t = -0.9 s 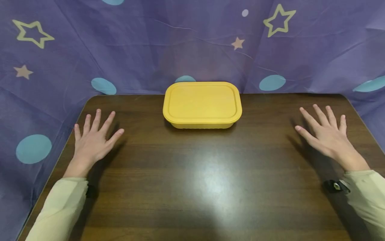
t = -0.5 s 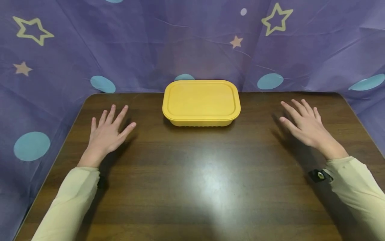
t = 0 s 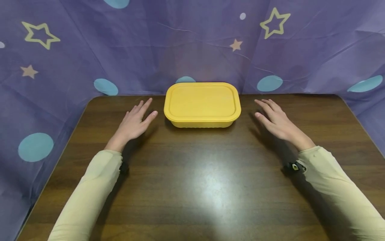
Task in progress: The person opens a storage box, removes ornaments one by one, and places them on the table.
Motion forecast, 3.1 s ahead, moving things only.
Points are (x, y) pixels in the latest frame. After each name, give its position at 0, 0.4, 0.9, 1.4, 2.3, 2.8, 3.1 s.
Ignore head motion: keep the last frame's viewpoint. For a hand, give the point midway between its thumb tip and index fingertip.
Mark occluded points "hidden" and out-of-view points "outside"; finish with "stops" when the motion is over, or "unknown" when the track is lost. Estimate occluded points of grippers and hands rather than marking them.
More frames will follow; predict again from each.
yellow plastic lid: (202, 102) (202, 102) (203, 101) (201, 101) (200, 101) (190, 102) (179, 105)
left hand: (149, 105) (160, 100) (163, 101) (161, 101) (158, 101) (146, 104) (135, 108)
right hand: (252, 107) (238, 100) (234, 98) (232, 98) (233, 99) (224, 102) (213, 103)

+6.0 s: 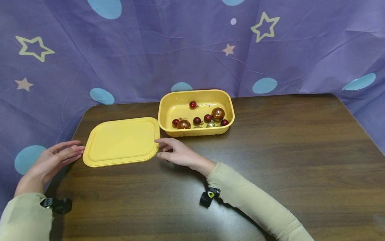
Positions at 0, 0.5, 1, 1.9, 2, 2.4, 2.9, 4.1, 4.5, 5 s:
large copper ball ornament: (218, 114) (218, 114) (218, 114) (218, 114) (218, 114) (218, 114) (210, 111) (202, 108) (207, 109) (220, 105)
left hand: (74, 145) (78, 138) (102, 131) (150, 113) (153, 111) (162, 110) stops
right hand: (152, 147) (173, 139) (204, 120) (215, 105) (213, 104) (207, 102) (201, 105) (199, 107) (204, 107) (218, 104)

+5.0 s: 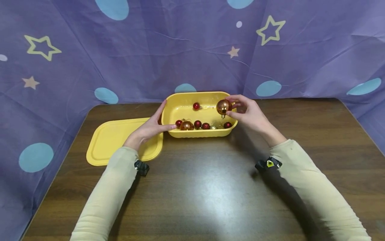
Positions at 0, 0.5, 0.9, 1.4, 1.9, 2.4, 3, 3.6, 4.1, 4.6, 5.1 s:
large copper ball ornament: (224, 107) (240, 101) (247, 112) (246, 120) stops
right hand: (222, 106) (238, 101) (245, 111) (244, 118) (243, 121) (244, 120) (240, 111) (215, 114) (198, 119) (191, 119) (192, 123)

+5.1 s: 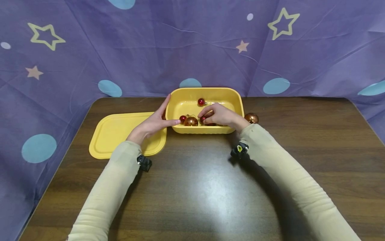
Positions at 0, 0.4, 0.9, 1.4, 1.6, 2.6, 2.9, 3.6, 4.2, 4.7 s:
small red ball ornament: (203, 120) (203, 115) (207, 112) (217, 110) (225, 109) (256, 115) (262, 115) (266, 119) (262, 122) (263, 123)
right hand: (197, 119) (197, 115) (201, 111) (210, 108) (219, 108) (250, 113) (257, 115) (260, 117) (257, 121) (257, 120)

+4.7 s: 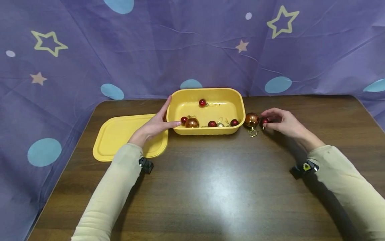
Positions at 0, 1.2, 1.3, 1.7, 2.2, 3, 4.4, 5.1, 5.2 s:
right hand: (258, 120) (258, 120) (258, 120) (261, 117) (248, 107) (218, 117) (203, 124) (204, 118) (205, 117)

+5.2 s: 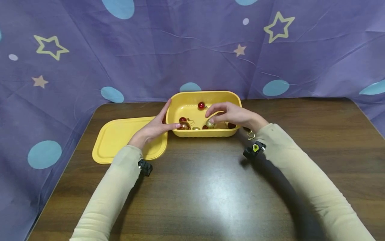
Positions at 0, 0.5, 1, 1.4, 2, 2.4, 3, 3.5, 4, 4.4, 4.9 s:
small gold ball ornament: (210, 123) (212, 121) (217, 115) (232, 111) (254, 114) (267, 118) (271, 123) stops
right hand: (204, 120) (205, 118) (210, 114) (226, 110) (248, 112) (260, 115) (264, 120) (263, 122) (263, 123) (265, 122) (264, 111)

